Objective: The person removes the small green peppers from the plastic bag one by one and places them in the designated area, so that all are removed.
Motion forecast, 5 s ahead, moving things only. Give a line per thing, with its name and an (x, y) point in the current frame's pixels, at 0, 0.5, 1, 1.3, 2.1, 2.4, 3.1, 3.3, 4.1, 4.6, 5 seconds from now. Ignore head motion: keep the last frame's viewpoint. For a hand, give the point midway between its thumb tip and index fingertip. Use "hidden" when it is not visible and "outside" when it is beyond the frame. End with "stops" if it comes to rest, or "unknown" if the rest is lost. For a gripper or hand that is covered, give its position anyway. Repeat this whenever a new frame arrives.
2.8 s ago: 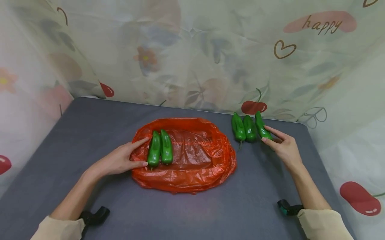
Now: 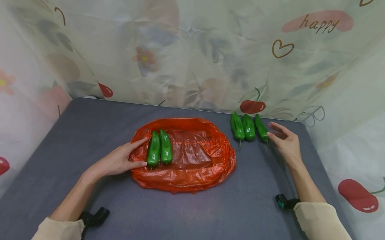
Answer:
right hand: (265, 127) (260, 127) (249, 130) (240, 133) (223, 137) (217, 139) (204, 139) (199, 141) (185, 146) (177, 148) (172, 149)

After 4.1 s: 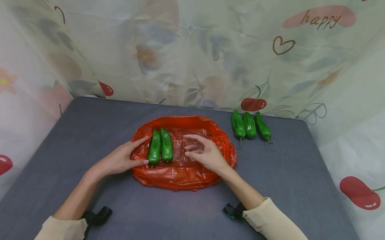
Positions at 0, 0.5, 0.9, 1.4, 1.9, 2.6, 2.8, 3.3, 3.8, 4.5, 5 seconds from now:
green pepper: (167, 145) (167, 145) (167, 145) (167, 145) (166, 145) (169, 145) (170, 144) (173, 145) (180, 147) (192, 145) (202, 144)
right hand: (185, 144) (178, 147) (173, 148) (167, 147) (163, 148) (167, 147) (169, 148) (172, 148) (179, 150) (191, 148) (201, 149)

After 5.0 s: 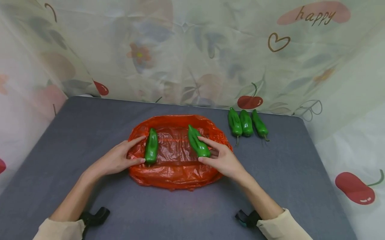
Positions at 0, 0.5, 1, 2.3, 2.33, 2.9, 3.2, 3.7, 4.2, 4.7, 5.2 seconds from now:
green pepper: (199, 143) (209, 144) (219, 147) (243, 148) (243, 148) (248, 150) stops
right hand: (198, 147) (209, 148) (219, 151) (244, 151) (244, 151) (247, 153) (246, 154) (245, 154) (246, 155) (250, 152) (245, 147)

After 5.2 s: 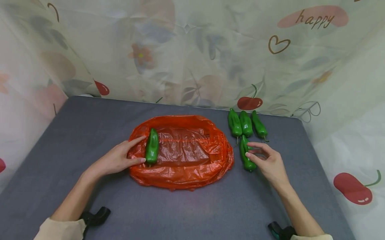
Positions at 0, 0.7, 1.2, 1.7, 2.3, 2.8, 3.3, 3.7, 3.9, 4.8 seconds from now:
right hand: (245, 148) (229, 142) (212, 139) (193, 140) (175, 144) (166, 146) (159, 148) (156, 149) (154, 149) (150, 150)

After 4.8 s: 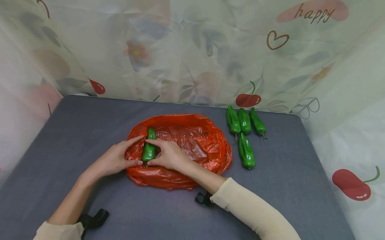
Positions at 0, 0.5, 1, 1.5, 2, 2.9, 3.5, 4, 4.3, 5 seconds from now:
green pepper: (150, 147) (156, 143) (165, 138) (173, 134) (182, 133) (198, 136) (212, 138) (226, 137) (235, 137) (254, 141)
right hand: (148, 150) (155, 148) (164, 143) (173, 140) (181, 139) (195, 141) (209, 142) (224, 141) (232, 140) (251, 142)

